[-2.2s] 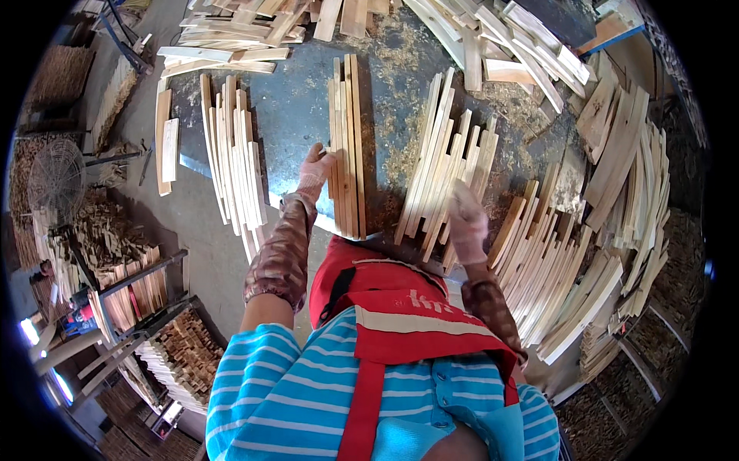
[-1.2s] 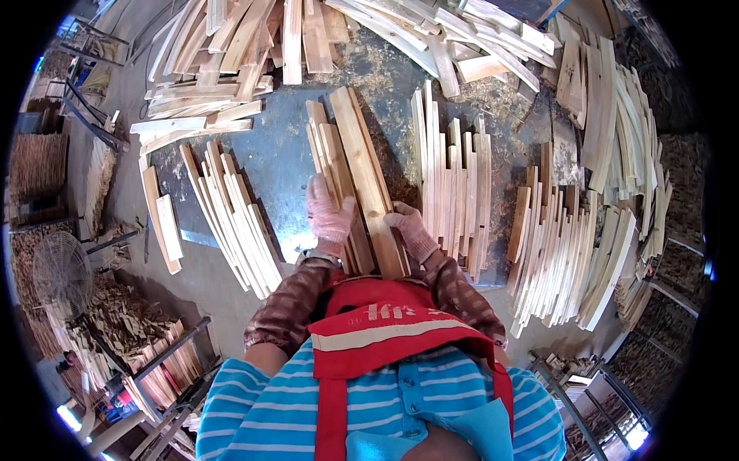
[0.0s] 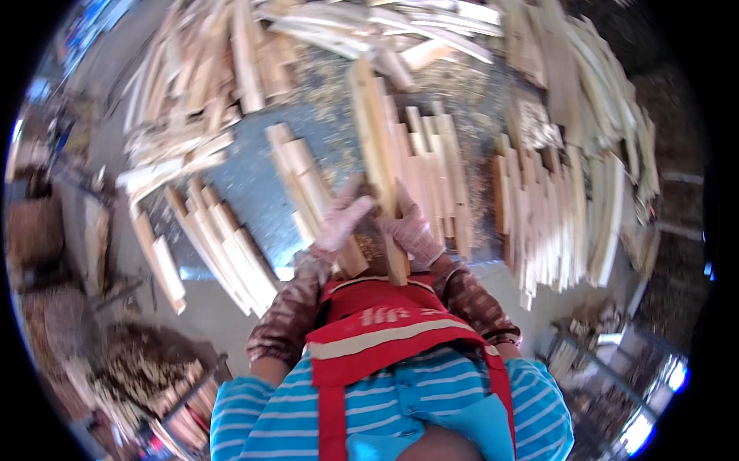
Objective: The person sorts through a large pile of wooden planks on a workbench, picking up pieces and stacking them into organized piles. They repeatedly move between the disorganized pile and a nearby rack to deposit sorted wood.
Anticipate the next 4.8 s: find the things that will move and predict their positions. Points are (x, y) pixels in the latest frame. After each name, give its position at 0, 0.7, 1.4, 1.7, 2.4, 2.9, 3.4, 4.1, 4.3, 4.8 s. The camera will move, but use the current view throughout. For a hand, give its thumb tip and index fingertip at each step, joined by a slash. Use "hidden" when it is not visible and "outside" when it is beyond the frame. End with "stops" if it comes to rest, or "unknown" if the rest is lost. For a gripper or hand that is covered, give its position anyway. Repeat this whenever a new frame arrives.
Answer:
bunch of long tan planks: (379, 167) (508, 173) (511, 167) (499, 152) stops
bunch of uneven tan planks: (312, 196) (323, 196) (320, 192) (311, 186) (303, 179) (319, 163) stops
wide plank with dark knot: hidden (359, 21) (359, 21) (359, 21) (359, 21) (359, 25) (331, 7) outside outside (330, 62)
pair of pale wide planks: hidden hidden hidden hidden outside outside outside outside (422, 21) (459, 153)
left hand: (365, 201)/(357, 178) (334, 221)/(295, 208) (326, 226)/(295, 204) (332, 227)/(295, 206) (318, 220)/(279, 217) (377, 66)/(356, 62) (336, 39)/(335, 38) (303, 15)/(307, 19) (310, 15)/(308, 16) (317, 102)/(311, 85)
right hand: (376, 222)/(387, 181) (490, 239)/(512, 219) (490, 235)/(513, 214) (491, 235)/(518, 211) (431, 65)/(456, 44) (384, 22)/outside outside (422, 41)/(428, 11) (439, 71)/(430, 59) (475, 223)/(484, 187)

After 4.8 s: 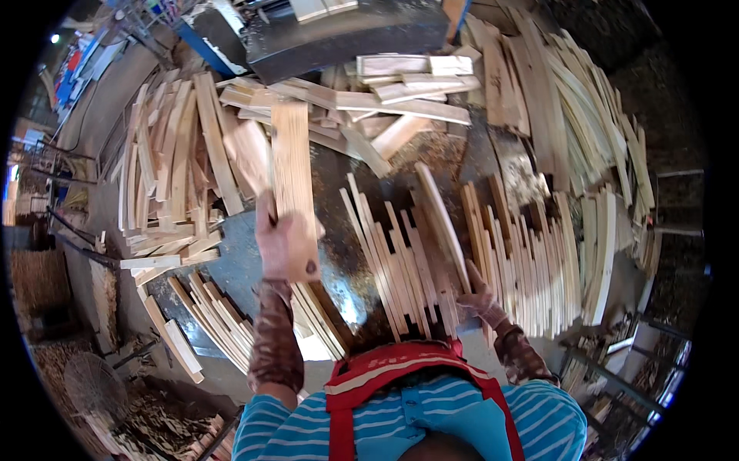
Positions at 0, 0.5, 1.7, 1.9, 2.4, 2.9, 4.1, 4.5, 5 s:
wide plank with dark knot: (294, 190) (357, 274) (356, 270) (356, 270) (356, 270) (356, 270) hidden hidden hidden
pale medium plank: (254, 161) (348, 261) hidden hidden hidden hidden hidden hidden hidden
pair of pale wide planks: (441, 236) (439, 252) (438, 265) (438, 265) (438, 265) (438, 265) hidden hidden hidden
long pale plank: (308, 9) (308, 9) (313, 50) (306, 68) (347, 248) (344, 253) hidden hidden hidden
pair of narrow planks: (339, 5) (339, 5) (344, 34) (347, 46) (455, 236) (447, 262) (442, 257) stops
long knotty planks: hidden hidden hidden hidden hidden hidden (313, 190) (483, 219) (622, 249)
left hand: (292, 215)/(284, 194) (369, 286)/(351, 269) (323, 78)/(327, 76) (317, 108)/(321, 105) (363, 327)/(350, 312) (330, 187)/(317, 179) (354, 263)/(354, 256) (352, 257)/(332, 236) (323, 248)/(319, 246)
right hand: (459, 301)/(469, 260) (433, 297)/(440, 278) (342, 67)/(368, 41) (367, 81)/(376, 75) (471, 298)/(473, 281) (457, 265)/(451, 265) (353, 263)/(361, 221) (460, 272)/(487, 248) (607, 284)/(612, 280)

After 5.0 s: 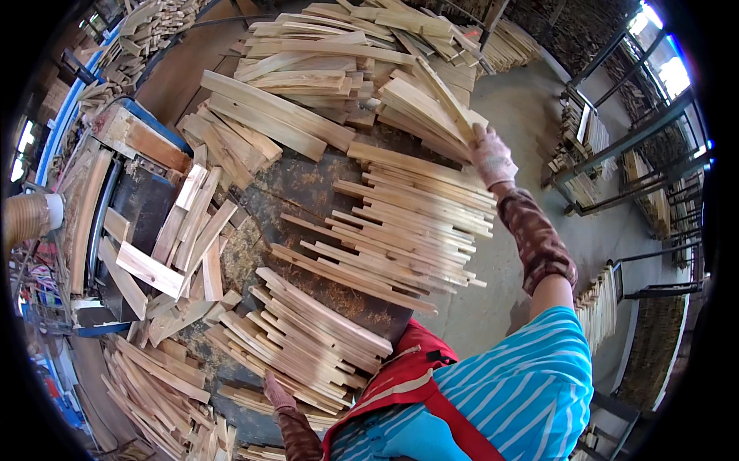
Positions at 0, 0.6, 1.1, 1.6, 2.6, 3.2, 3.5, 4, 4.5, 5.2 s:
long knotty planks: (448, 101) (443, 125) (445, 116) (394, 161) (321, 236) (321, 260) (392, 179) (455, 124) (445, 103) (460, 111)
long light wooden board: (122, 279) (122, 279) (122, 279) (122, 279) (122, 279) (122, 279) (122, 279) (178, 301) (170, 297) (182, 314)
short wide pale board: (150, 269) (150, 269) (150, 269) (150, 269) (150, 269) (150, 269) (150, 269) (150, 269) (150, 269) (116, 267)
left hand: (266, 371)/(270, 368) (272, 368)/(277, 366) (277, 374)/(273, 372) (269, 326)/(253, 316) (216, 214)/(191, 195) (210, 218)/(205, 219) (244, 228)/(246, 229) (218, 311)/(221, 314) (178, 297)/(178, 306) (197, 298)/(188, 309)
right hand: (475, 142)/(476, 131) (438, 160)/(436, 147) (469, 144)/(478, 126) (433, 177)/(400, 190) (391, 260)/(380, 262) (378, 279)/(366, 278) (434, 194)/(427, 188) (483, 131)/(485, 135) (458, 126)/(460, 110) (181, 234)/(184, 221)

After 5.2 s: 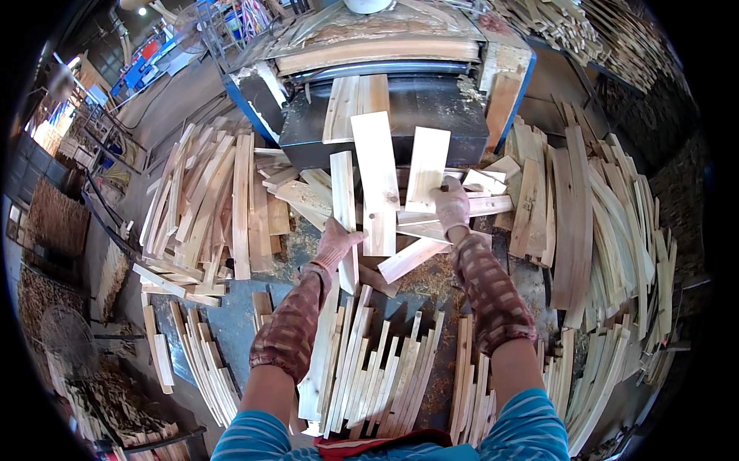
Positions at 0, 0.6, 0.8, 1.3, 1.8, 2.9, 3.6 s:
long light wooden board: (344, 219) (323, 134) (358, 144) (316, 188) (268, 266) (317, 345) (338, 364)
short wide pale board: (427, 169) (421, 196) (416, 202) (412, 186) (391, 120) (453, 330) hidden
left hand: (373, 233)/(349, 219) (336, 138)/(329, 139) (360, 129)/(355, 128) (326, 181)/(333, 185) (300, 286)/(302, 268) (333, 353)/(323, 330) (343, 355)/(338, 340)
right hand: (441, 193)/(452, 187) (412, 210)/(436, 190) (413, 197)/(424, 179) (425, 178)/(426, 172) (388, 111)/(415, 97) (444, 353)/(476, 318) (417, 400)/(436, 377)

